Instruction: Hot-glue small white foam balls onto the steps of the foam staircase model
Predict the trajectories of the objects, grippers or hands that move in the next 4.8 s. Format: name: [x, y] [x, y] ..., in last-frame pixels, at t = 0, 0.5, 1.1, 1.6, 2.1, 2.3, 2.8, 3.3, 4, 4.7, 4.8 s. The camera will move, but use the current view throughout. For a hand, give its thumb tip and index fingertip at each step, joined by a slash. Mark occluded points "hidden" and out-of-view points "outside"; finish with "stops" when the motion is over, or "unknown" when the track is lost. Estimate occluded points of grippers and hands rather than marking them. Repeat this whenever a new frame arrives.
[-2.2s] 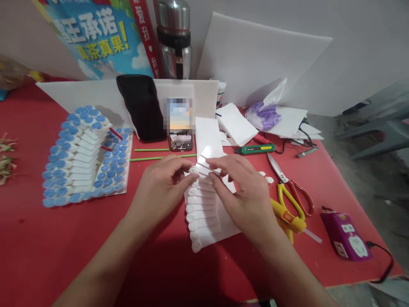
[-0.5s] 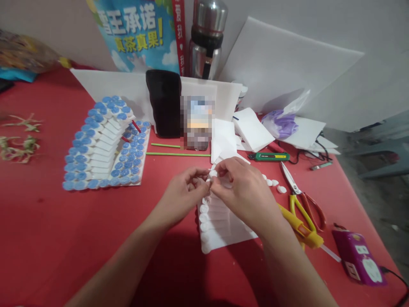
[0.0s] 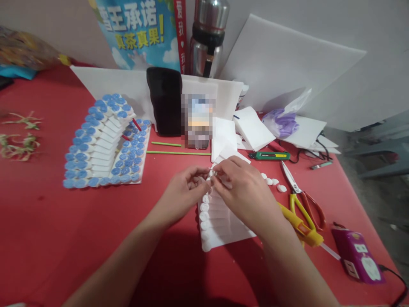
yellow hot glue gun: [302, 227] [302, 227] [302, 227] [302, 227] [302, 227] [302, 227] [302, 227] [302, 227] [303, 221] [326, 228] [323, 227]
small white foam ball: [269, 182] [269, 182] [269, 182] [269, 182] [269, 182] [269, 182] [269, 182] [271, 183] [278, 188] [233, 188] [233, 187]
left hand: [213, 181]/[212, 174] [215, 182]/[215, 176] [216, 182]/[216, 177] [218, 179]/[216, 174] [221, 178]/[217, 175] [221, 180]/[217, 175] [216, 171]/[210, 161] [279, 178]/[288, 179] [301, 196]/[291, 184] [242, 193]/[240, 183] [241, 193]/[239, 181]
right hand: [217, 176]/[214, 177] [222, 175]/[210, 179] [219, 175]/[212, 180] [232, 178]/[224, 172] [223, 175]/[217, 175] [222, 176]/[216, 176] [248, 233]/[243, 244] [294, 254]/[309, 267] [287, 222]/[287, 231] [293, 227]/[278, 223] [289, 226]/[274, 220]

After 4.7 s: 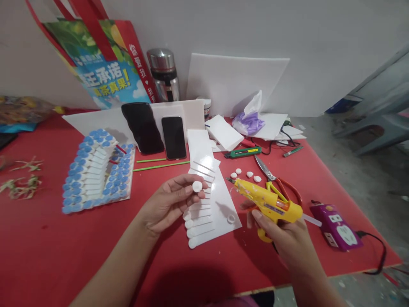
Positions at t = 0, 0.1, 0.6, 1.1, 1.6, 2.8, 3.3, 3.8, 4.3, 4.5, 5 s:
yellow hot glue gun: [268, 202] [265, 202] [259, 201] [258, 208] [241, 208] [241, 212] [243, 211] [242, 214] [273, 209] [268, 209] [264, 208]
small white foam ball: [197, 186] [197, 186] [195, 187] [192, 186] [191, 187] [191, 187] [191, 187] [189, 186] [172, 171] [183, 169] [190, 168]
left hand: [197, 188]/[199, 181] [197, 188]/[198, 180] [198, 192]/[197, 183] [194, 190]/[191, 180] [191, 190]/[190, 181] [190, 191]/[190, 182] [191, 191]/[191, 182] [190, 191]/[187, 183] [176, 174]/[172, 166] [186, 170]/[184, 163] [190, 170]/[192, 164]
right hand: [253, 209]/[245, 209] [250, 210]/[242, 208] [245, 208]/[239, 209] [238, 213]/[236, 228] [223, 219]/[224, 230] [221, 222]/[224, 238] [221, 221]/[225, 242] [221, 223]/[226, 244] [260, 213]/[260, 210] [257, 214]/[258, 213] [267, 218]/[269, 197]

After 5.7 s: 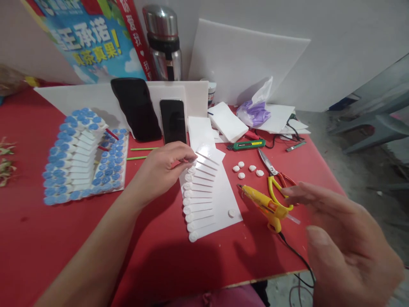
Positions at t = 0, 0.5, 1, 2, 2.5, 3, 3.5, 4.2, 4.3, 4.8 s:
small white foam ball: [193, 161] [196, 160] [185, 163] [187, 164] [188, 166] [199, 163] stops
left hand: [192, 161]/[199, 161] [192, 163]/[199, 159] [189, 162]/[189, 162] [197, 172]/[193, 159] [197, 172]/[193, 159] [196, 160]/[194, 160] [203, 163]/[201, 163] [201, 164]/[201, 165] [202, 164]/[202, 164] [203, 164]/[204, 162]
right hand: [308, 220]/[306, 191] [208, 164]/[200, 160] [195, 162]/[182, 163] [195, 162]/[189, 167] [196, 163]/[190, 166] [215, 184]/[206, 181] [222, 195]/[218, 184] [199, 174]/[199, 174] stops

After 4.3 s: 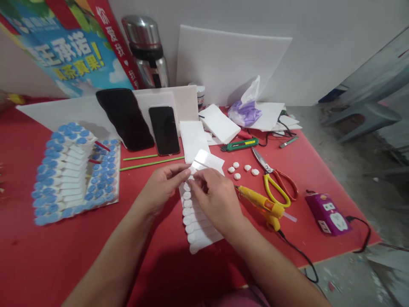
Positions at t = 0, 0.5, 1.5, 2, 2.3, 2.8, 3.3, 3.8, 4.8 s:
yellow hot glue gun: [265, 204] [265, 204] [265, 204] [265, 204] [265, 204] [265, 204] [265, 204] [262, 206] [250, 227]
small white foam ball: [256, 171] [256, 171] [256, 171] [256, 171] [290, 174] [235, 216] [186, 180] [179, 180] [180, 186]
left hand: [194, 170]/[195, 170] [196, 170]/[198, 167] [189, 156]/[185, 151] [229, 179]/[228, 176] [228, 189]/[231, 187] [233, 225]/[241, 210] [193, 191]/[192, 177] [181, 187]/[185, 171] [182, 191]/[183, 178]

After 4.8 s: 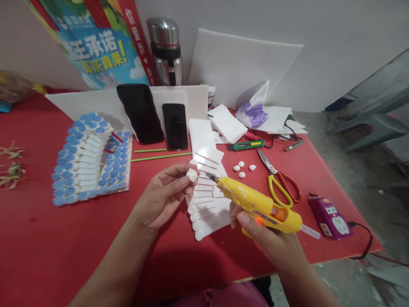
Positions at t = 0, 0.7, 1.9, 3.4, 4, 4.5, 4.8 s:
yellow hot glue gun: [261, 206] [247, 207] stops
small white foam ball: [192, 175] [193, 178] [192, 180] [195, 182] [195, 183] [194, 181] [191, 176]
left hand: [193, 179]/[194, 168] [195, 181]/[194, 171] [194, 184]/[193, 172] [195, 186]/[195, 175] [196, 187]/[196, 176] [194, 185]/[194, 174] [192, 180]/[189, 172]
right hand: [236, 213]/[233, 218] [226, 214]/[228, 230] [225, 215]/[228, 231] [232, 211]/[233, 236] stops

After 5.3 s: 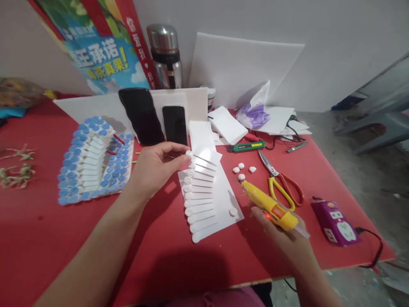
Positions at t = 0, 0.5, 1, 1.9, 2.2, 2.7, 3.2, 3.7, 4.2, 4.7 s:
left hand: [194, 157]/[190, 150] [197, 157]/[197, 151] [195, 156]/[196, 152] [193, 149]/[189, 142] [188, 145]/[190, 154] [191, 153]/[187, 166] [190, 153]/[190, 164] [195, 166]/[192, 170] [196, 168]/[193, 168] [195, 164]/[190, 171]
right hand: [253, 209]/[252, 208] [264, 209]/[266, 208] [265, 208]/[266, 204] [275, 163]/[270, 144] [203, 147]/[194, 150] [194, 154]/[191, 159] [195, 155]/[194, 163] [198, 155]/[193, 160] [199, 155]/[194, 159] [200, 150]/[190, 149]

